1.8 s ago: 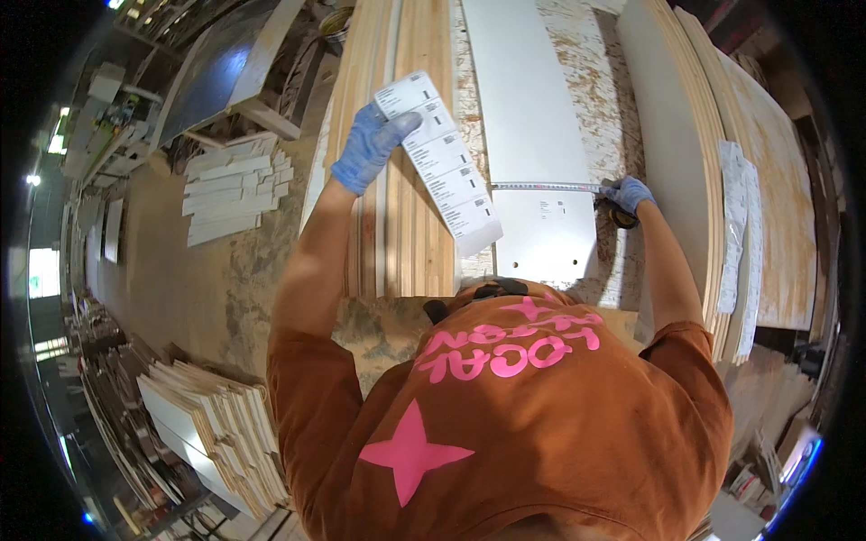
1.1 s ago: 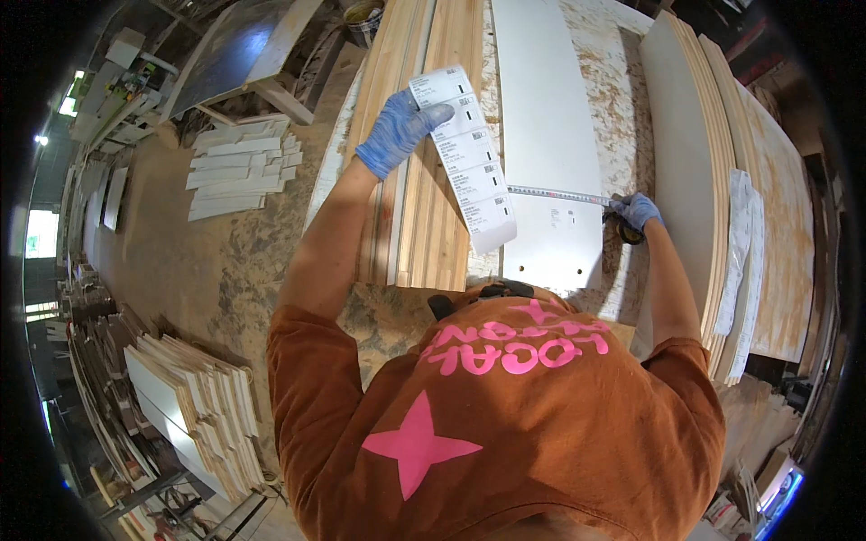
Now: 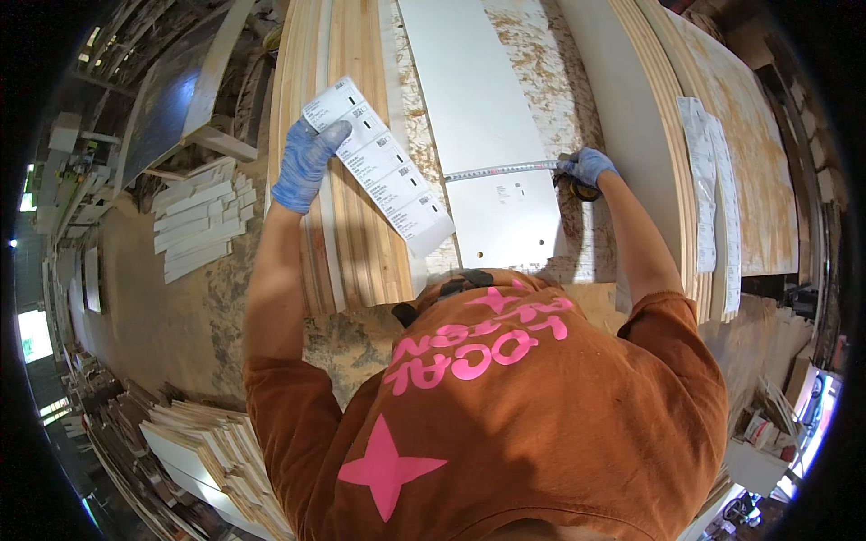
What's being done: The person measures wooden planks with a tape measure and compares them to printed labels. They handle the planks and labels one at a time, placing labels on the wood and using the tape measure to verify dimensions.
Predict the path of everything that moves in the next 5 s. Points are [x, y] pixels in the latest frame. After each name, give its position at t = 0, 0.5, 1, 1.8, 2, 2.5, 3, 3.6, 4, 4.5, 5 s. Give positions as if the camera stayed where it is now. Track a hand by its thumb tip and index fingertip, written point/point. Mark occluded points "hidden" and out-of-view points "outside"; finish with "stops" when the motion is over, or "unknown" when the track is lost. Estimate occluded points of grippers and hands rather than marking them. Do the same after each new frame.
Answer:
yellow and black tape measure: [585, 185] [584, 187] [583, 187] [585, 187] [585, 186] [584, 187] [585, 187] [572, 197] stops
right hand: [560, 166]/[573, 167] [561, 167]/[575, 169] [561, 167]/[573, 166] [560, 168]/[574, 166] [560, 168]/[573, 167] [560, 167]/[574, 167] [561, 167]/[574, 169] [565, 170]/[570, 178] [572, 167]/[577, 170] [580, 167]/[584, 171] [580, 168]/[581, 174]

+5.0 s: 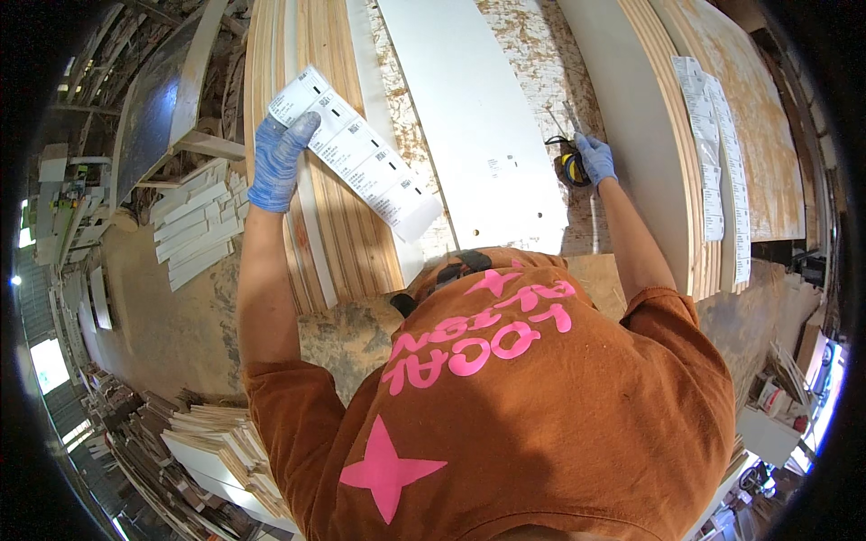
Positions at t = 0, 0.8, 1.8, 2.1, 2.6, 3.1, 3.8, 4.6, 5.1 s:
yellow and black tape measure: [572, 168] [418, 191] [576, 291] [516, 176] [482, 84] [473, 76] [462, 77] [472, 76] [533, 288]
strip of printed white labels: [356, 151] [368, 165] [346, 138] [344, 141] [345, 141] [345, 143] [339, 147] [345, 135] [335, 147]
left hand: [314, 114]/[314, 95] [361, 126]/[359, 120] [292, 99]/[299, 83] [289, 102]/[294, 87] [299, 101]/[303, 84] [299, 102]/[302, 85] [294, 109]/[299, 90] [302, 98]/[307, 81] [278, 105]/[280, 87]
right hand: [576, 135]/[577, 141] [384, 140]/[386, 164] [572, 259]/[562, 268] [515, 140]/[506, 150] [471, 63]/[467, 69] [462, 57]/[457, 62] [452, 56]/[447, 64] [466, 49]/[458, 62] [534, 246]/[526, 264]

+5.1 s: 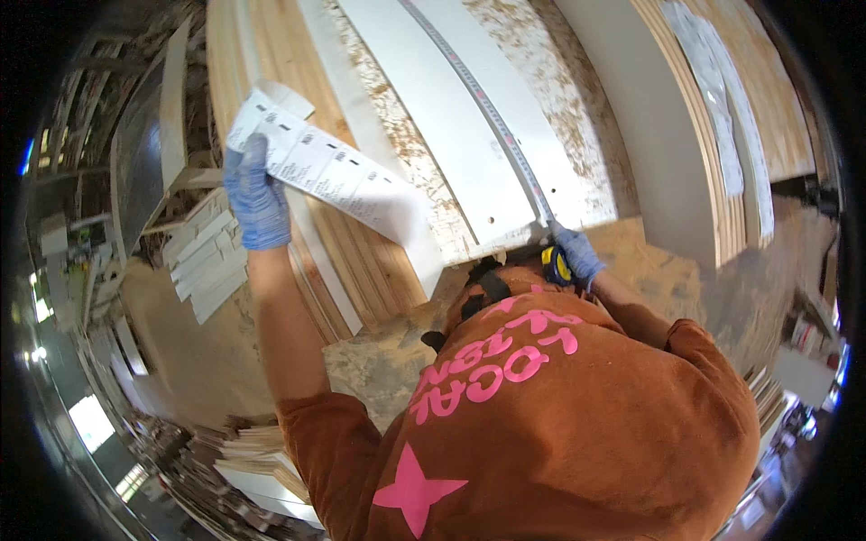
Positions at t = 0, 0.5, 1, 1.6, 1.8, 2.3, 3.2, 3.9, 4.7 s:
yellow and black tape measure: [558, 265] [544, 263] [544, 261] [544, 261] [543, 261] [544, 256] [578, 229] [551, 281] [483, 273]
strip of printed white labels: [325, 165] [332, 170] [331, 169] [330, 167] [328, 167] [334, 173] [331, 158] [332, 160] [370, 176]
left hand: [253, 137]/[252, 116] [251, 132]/[251, 110] [254, 133]/[250, 107] [253, 133]/[251, 109] [252, 134]/[251, 109] [251, 133]/[250, 110] [259, 127]/[259, 106] [262, 128]/[262, 107] [348, 151]/[342, 127]
right hand: [552, 223]/[546, 241] [545, 225]/[537, 243] [544, 224]/[537, 240] [545, 223]/[537, 240] [545, 223]/[537, 240] [545, 216]/[534, 228] [587, 193]/[576, 202] [532, 252]/[527, 261] [451, 233]/[445, 248]

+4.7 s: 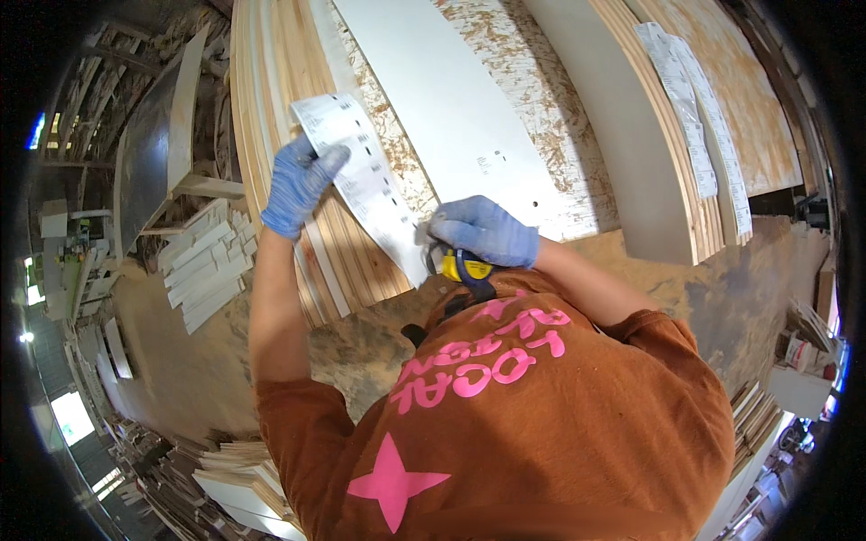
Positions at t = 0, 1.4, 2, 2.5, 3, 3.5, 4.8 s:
yellow and black tape measure: [464, 266] [418, 237] [428, 233] [430, 233] [430, 237] [430, 241] [540, 241]
strip of printed white labels: [365, 176] [397, 158] [402, 145] [401, 143] [389, 150] [388, 147] [375, 175]
left hand: [348, 150]/[345, 132] [404, 203]/[395, 174] [409, 209]/[399, 173] [412, 210]/[399, 176] [399, 213]/[396, 178] [403, 216]/[393, 186] [387, 194]/[370, 167]
right hand: [435, 227]/[429, 244] [383, 183]/[378, 195] [391, 194]/[399, 209] [392, 193]/[399, 209] [393, 205]/[400, 212] [390, 210]/[402, 218] [504, 214]/[494, 221]

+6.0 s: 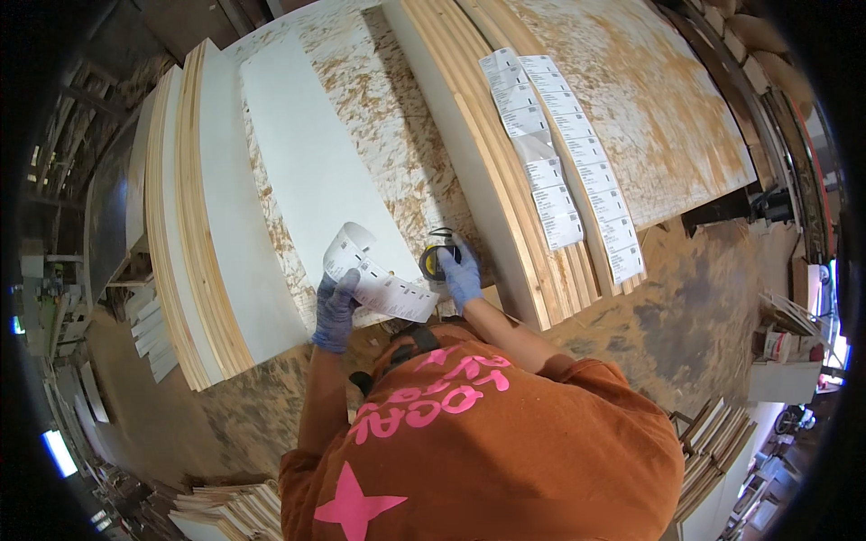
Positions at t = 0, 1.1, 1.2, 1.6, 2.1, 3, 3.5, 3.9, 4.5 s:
strip of printed white labels: [372, 277] [359, 265] [357, 263] [329, 267] [332, 267] [325, 256] [323, 257] [329, 258] [328, 262]
left hand: [351, 273]/[351, 255] [362, 276]/[341, 238] [354, 272]/[332, 235] [321, 272]/[306, 240] [304, 250]/[296, 242] stops
right hand: [440, 250]/[450, 236] [520, 90]/[518, 53] [518, 89]/[517, 57] [496, 100]/[496, 71] [377, 208]/[372, 192] [378, 228]/[377, 210] [379, 231]/[378, 211] [378, 234]/[376, 214] [376, 237]/[371, 221]

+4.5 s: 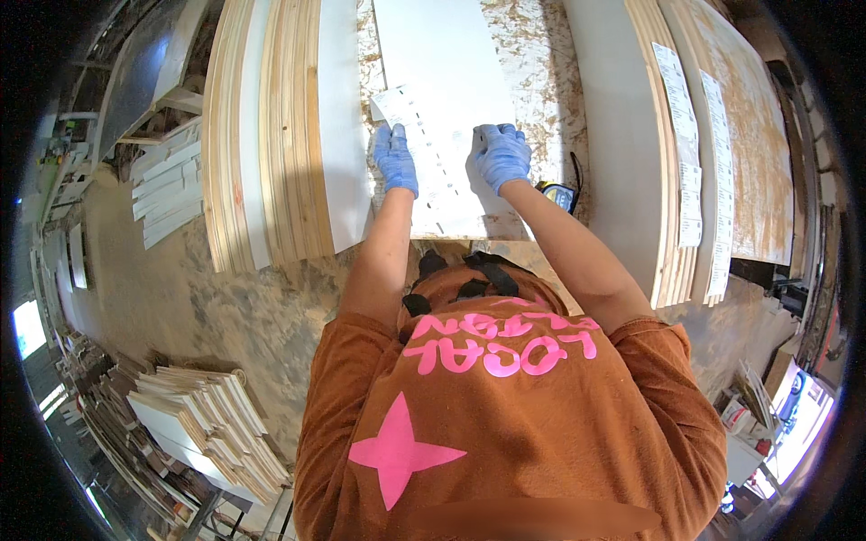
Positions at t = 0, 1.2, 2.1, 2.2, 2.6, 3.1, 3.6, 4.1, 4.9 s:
strip of printed white labels: [419, 156] [420, 145] [424, 152] [425, 152] [424, 150] [425, 147] [450, 138] [602, 196] [736, 40]
single printed white label: [476, 139] [465, 145] [452, 198] [453, 198] [451, 195] [457, 190] hidden hidden hidden
left hand: [399, 126]/[391, 121] [393, 116]/[391, 109] [393, 115]/[390, 110] [392, 115]/[391, 110] [393, 116]/[392, 109] [391, 119]/[388, 114] [423, 103]/[424, 92] [603, 238]/[599, 179] [645, 224]/[635, 177]
right hand: [486, 149]/[484, 131] [471, 149]/[478, 147] [459, 206]/[463, 191] [460, 206]/[463, 190] [457, 203]/[459, 195] [462, 192]/[469, 175] [469, 194]/[470, 180] [600, 220]/[596, 202] [745, 53]/[733, 34]

